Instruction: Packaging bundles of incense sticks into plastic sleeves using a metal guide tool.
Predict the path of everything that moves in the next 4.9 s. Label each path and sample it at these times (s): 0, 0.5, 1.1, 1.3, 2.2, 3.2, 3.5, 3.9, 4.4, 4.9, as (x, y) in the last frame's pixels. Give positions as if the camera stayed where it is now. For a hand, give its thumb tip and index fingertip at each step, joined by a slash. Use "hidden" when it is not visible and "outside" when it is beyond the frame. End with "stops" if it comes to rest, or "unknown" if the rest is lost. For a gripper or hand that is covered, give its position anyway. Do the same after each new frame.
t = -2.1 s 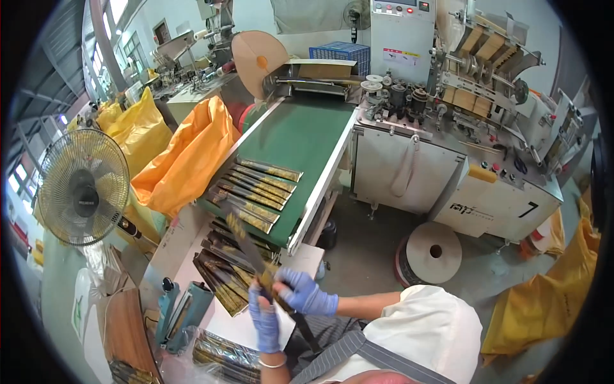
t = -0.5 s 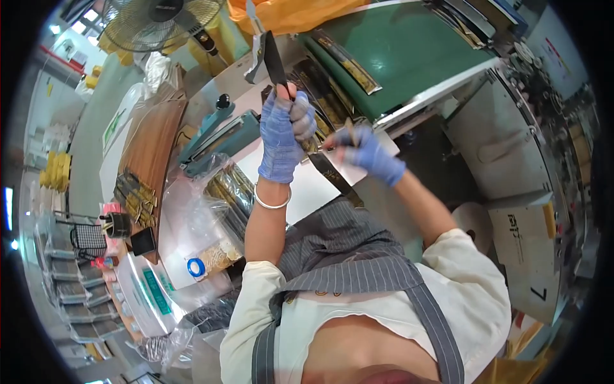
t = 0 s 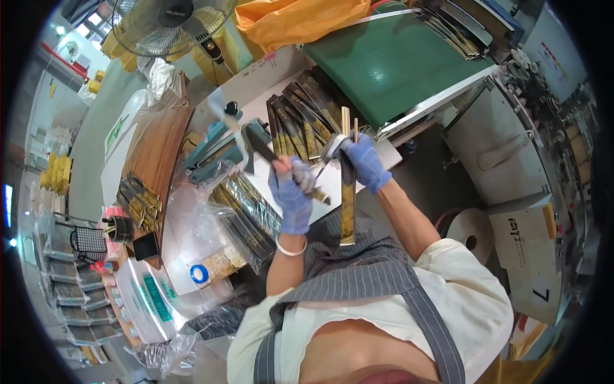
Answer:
torn black and gold wrappers: (278, 165) (357, 180) (425, 181) (445, 182) (426, 179) hidden hidden hidden hidden hidden
bare wooden sticks: (348, 149) (373, 151) (440, 158) (472, 169) hidden hidden hidden hidden hidden hidden
bundle of black and gold stick packets: (307, 120) (307, 120) (307, 120) (307, 120) (307, 120) (318, 116) (303, 139) (271, 127) (257, 177) (286, 253)
left hand: (279, 163)/(291, 166) (371, 201)/(371, 197) (427, 196)/(426, 191) (442, 200)/(437, 204) (425, 204)/(421, 198) (313, 107)/(286, 111) (301, 122)/(294, 118) (288, 181)/(244, 128) (265, 182)/(258, 150) (210, 234)/(197, 231)
right hand: (340, 137)/(335, 145) (379, 153)/(361, 145) (441, 151)/(429, 145) (470, 156)/(462, 163) (454, 195)/(452, 171) (324, 92)/(346, 83) (306, 115)/(302, 125) (286, 167)/(273, 113) (256, 178)/(242, 142) (250, 220)/(249, 225)

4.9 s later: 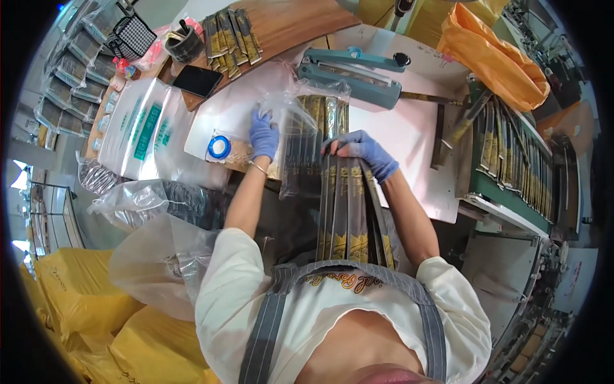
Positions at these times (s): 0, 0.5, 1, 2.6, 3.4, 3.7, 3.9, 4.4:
bagged pack of black and gold stick packets: (312, 134) (312, 134) (312, 134) (317, 189) (266, 192) (110, 273) (152, 264) hidden
bundle of black and gold stick packets: (347, 206) (359, 213) (377, 213) (330, 134) (269, 159) (106, 246) (153, 256) hidden
clear plastic sleeve: (286, 120) (353, 128) (385, 204) (332, 129) (250, 168) (102, 266) (148, 264) hidden
large translucent plastic sack: (163, 264) (163, 264) (163, 264) (163, 264) (163, 264) (195, 268) (177, 257) (178, 259)
left hand: (275, 123)/(267, 109) (340, 175)/(369, 168) (357, 222)/(385, 215) (313, 132)/(292, 117) (235, 233)/(219, 211) (128, 280)/(122, 270) (128, 280)/(119, 265) (328, 169)/(329, 152)
right hand: (345, 152)/(337, 154) (382, 171)/(381, 157) (406, 233)/(396, 222) (407, 77)/(405, 73) (292, 221)/(295, 206) (139, 274)/(114, 220) (181, 267)/(159, 243) (357, 166)/(356, 153)

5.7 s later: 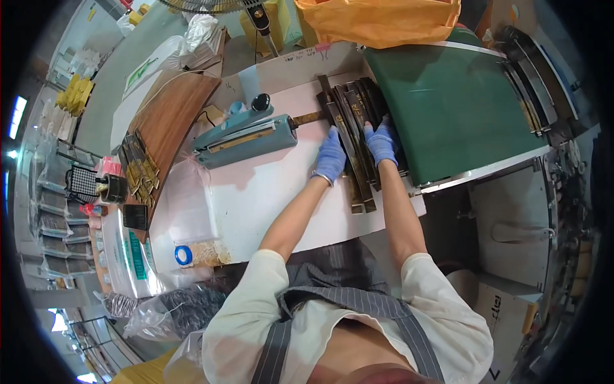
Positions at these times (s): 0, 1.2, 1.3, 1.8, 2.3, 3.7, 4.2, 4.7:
bundle of black and gold stick packets: (357, 134) (315, 190) (305, 203) (278, 240) (294, 276) (305, 266) stops
clear plastic sleeve: hidden hidden hidden hidden (189, 216) (223, 212) (235, 200) (267, 194)
left hand: (334, 143)/(331, 129) (308, 252)/(302, 210) (308, 247)/(301, 204) (279, 247)/(280, 197) (210, 221)/(206, 219) (265, 225)/(263, 214) (251, 202)/(243, 183) (262, 226)/(265, 204)
right hand: (366, 123)/(389, 114) (311, 253)/(312, 195) (307, 251)/(305, 189) (262, 243)/(255, 195) (262, 235)/(259, 236) (276, 219)/(274, 224) (279, 217)/(275, 217) (270, 217)/(288, 184)

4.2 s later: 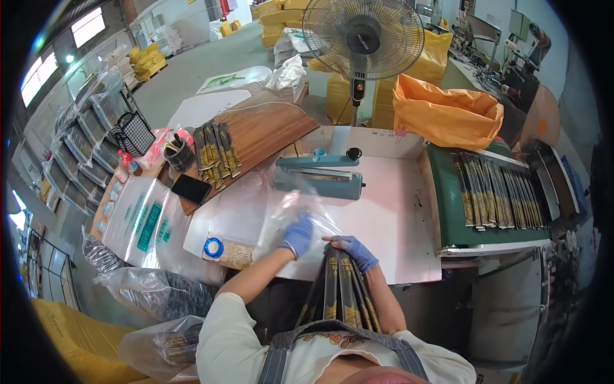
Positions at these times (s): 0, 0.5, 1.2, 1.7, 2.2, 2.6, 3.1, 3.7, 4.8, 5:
bundle of black and gold stick packets: (340, 288) (340, 292) (329, 225) (330, 219) (361, 244) (320, 213) (316, 239) stops
clear plastic sleeve: (302, 219) (334, 224) (326, 242) (330, 219) (362, 235) (320, 210) (316, 239) stops
bundle of black and gold stick packets: hidden hidden (415, 203) (415, 203) (415, 203) (415, 203) (415, 203) (415, 203) (402, 209) (397, 204)
clear plastic sleeve: hidden hidden hidden hidden hidden hidden hidden (284, 213) (325, 207) (325, 207)
left hand: (309, 229)/(311, 210) (314, 250)/(331, 231) (306, 220)/(310, 205) (333, 211)/(331, 213) (372, 231)/(371, 222) (319, 195)/(321, 194) (290, 244)/(288, 240) (288, 213)/(286, 212) (381, 202)/(369, 190) (384, 179)/(378, 183)
right hand: (340, 244)/(333, 245) (335, 241)/(351, 225) (373, 243)/(368, 234) (353, 222)/(359, 210) (373, 155)/(380, 154) (360, 152)/(361, 151) (372, 156)/(371, 155) (295, 224)/(300, 216) (471, 184)/(477, 189) (411, 180)/(431, 174)

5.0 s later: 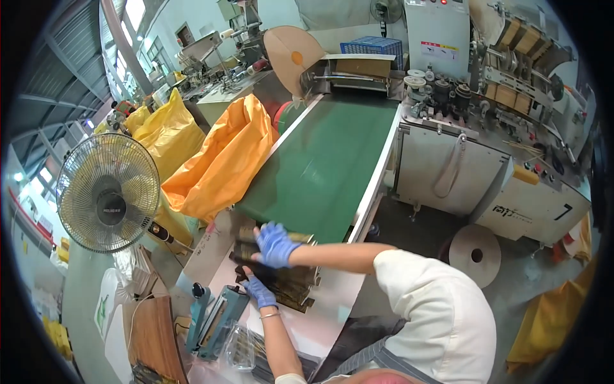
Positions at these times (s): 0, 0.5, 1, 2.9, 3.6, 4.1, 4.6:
bundle of black and gold stick packets: (276, 269) (286, 283) (272, 304) (249, 319) (238, 325) (279, 322) (262, 349)
clear plastic sleeve: (240, 348) (240, 348) (240, 348) (274, 332) (231, 310) (271, 315) (259, 348)
left hand: (247, 267)/(250, 269) (271, 273)/(269, 269) (274, 332)/(237, 296) (232, 330)/(236, 322) (184, 311)/(187, 310) (273, 308)/(258, 302) (234, 342)/(229, 339)
right hand: (257, 251)/(263, 225) (269, 264)/(272, 270) (296, 325)/(262, 273) (282, 303)/(272, 303) (223, 269)/(213, 264) (201, 284)/(205, 279) (217, 275)/(217, 276)

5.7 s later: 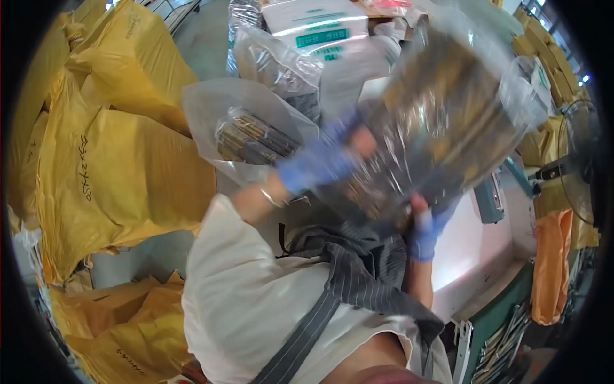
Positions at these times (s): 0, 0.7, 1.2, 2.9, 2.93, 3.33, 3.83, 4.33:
bundle of black and gold stick packets: (422, 144) (246, 133) hidden hidden hidden hidden hidden hidden
clear plastic sleeve: (422, 144) (246, 133) hidden hidden hidden hidden hidden hidden
bundle of black and gold stick packets: (436, 125) (243, 131) hidden hidden hidden hidden hidden hidden
clear plastic sleeve: (441, 120) (243, 131) hidden hidden hidden hidden hidden hidden
bundle of black and gold stick packets: (504, 346) (504, 346) (504, 346) (478, 319) (479, 318) (508, 316) (517, 292) (505, 261)
large translucent plastic sack: (249, 130) (260, 139) (332, 145) hidden hidden hidden hidden hidden
left hand: (368, 158)/(360, 102) (195, 110)/(204, 82) (439, 202)/(448, 189) (476, 254)/(477, 249) (476, 252)/(478, 247) (484, 253)/(490, 242) (496, 255)/(490, 228) (493, 254)/(489, 223)
right hand: (411, 196)/(446, 168) (253, 149)/(249, 121) (462, 229)/(470, 223) (483, 372)/outside (483, 370)/outside (483, 361)/(489, 358) (513, 297)/(518, 307) (494, 258)/(493, 274)

